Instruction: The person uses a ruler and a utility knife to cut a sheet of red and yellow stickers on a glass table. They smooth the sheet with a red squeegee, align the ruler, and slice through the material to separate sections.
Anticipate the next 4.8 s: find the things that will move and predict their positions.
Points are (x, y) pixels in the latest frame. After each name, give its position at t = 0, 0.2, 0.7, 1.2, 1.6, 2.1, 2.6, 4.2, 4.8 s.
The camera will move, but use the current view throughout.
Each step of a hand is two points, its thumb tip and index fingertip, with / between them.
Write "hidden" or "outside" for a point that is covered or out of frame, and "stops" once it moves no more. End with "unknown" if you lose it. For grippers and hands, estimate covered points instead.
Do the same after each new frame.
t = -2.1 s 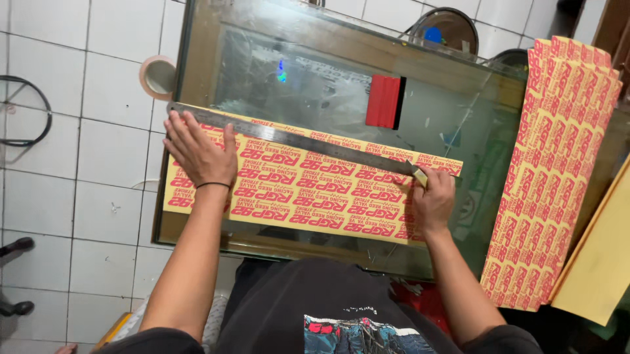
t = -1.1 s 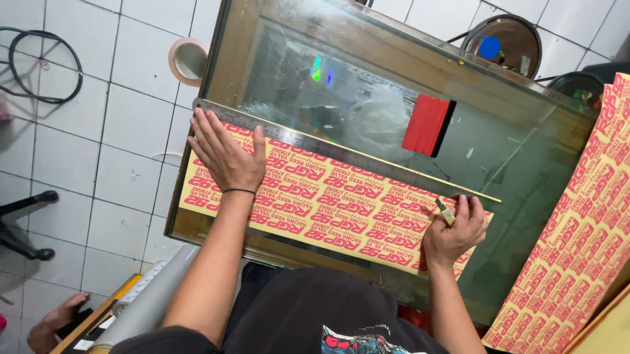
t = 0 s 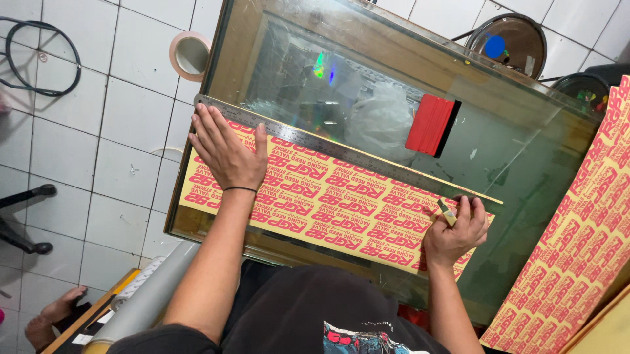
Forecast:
long steel ruler: (348, 154) (346, 154) (339, 154) (321, 150) (319, 146) (324, 150) (335, 150) (362, 140) (347, 141)
yellow utility knife: (448, 214) (449, 215) (309, 85) (353, 1) (369, 27) (366, 50) (302, 119) hidden hidden
left hand: (263, 126)/(213, 108) (264, 126)/(213, 107) (260, 125)/(208, 107) (255, 124)/(203, 107) (261, 123)/(205, 107) (261, 124)/(205, 108) (257, 123)/(205, 106) (343, 120)/(324, 78) (310, 126)/(303, 103)
right hand: (452, 212)/(463, 198) (452, 214)/(463, 198) (289, 120)/(323, 86) (309, 41)/(370, 7) (368, 30)/(368, 33) (391, 39)/(372, 16) (309, 128)/(299, 101) outside unknown

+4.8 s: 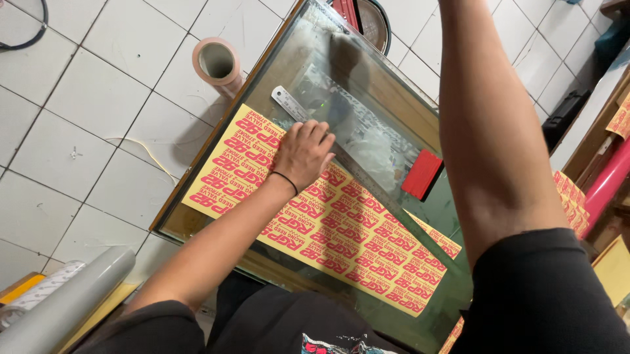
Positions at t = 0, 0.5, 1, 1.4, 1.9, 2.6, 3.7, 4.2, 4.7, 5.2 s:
long steel ruler: (362, 177) (366, 179) (366, 181) (366, 186) (371, 187) (370, 187) (369, 192) (361, 186) stops
yellow utility knife: hidden (467, 35) (441, 258) (440, 257) (438, 258) (437, 260) (438, 262) stops
left hand: (331, 156)/(331, 135) (323, 146)/(327, 126) (312, 156)/(303, 126) (306, 165)/(294, 135) (306, 156)/(285, 129) (308, 154)/(286, 129) (306, 148)/(263, 119) (291, 139)/(252, 113) (294, 139)/(253, 113) (296, 139)/(254, 114)

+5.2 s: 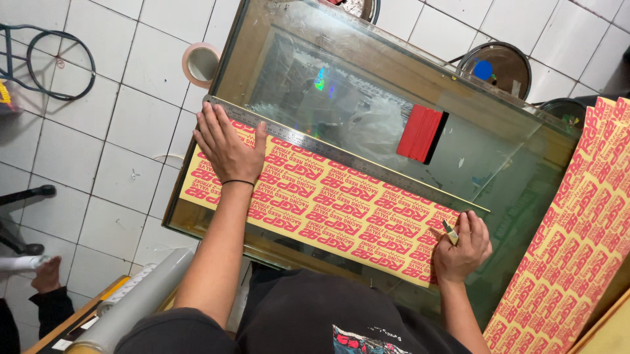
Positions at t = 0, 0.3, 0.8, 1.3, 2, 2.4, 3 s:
long steel ruler: (344, 158) (343, 159) (334, 154) (337, 154) (337, 147) (323, 151) (325, 150)
yellow utility knife: (451, 234) (451, 234) (452, 236) (454, 235) (448, 185) (247, 93) (240, 96)
left hand: (265, 124)/(219, 107) (270, 126)/(219, 107) (282, 129)/(221, 106) (285, 129)/(222, 106) (286, 129)/(218, 102) (266, 129)/(214, 103) (275, 138)/(220, 101)
right hand: (457, 230)/(461, 214) (458, 231)/(462, 214) (462, 230)/(468, 216) (463, 231)/(471, 214) (433, 184)/(443, 163) (258, 108)/(255, 101) (251, 107)/(254, 104)

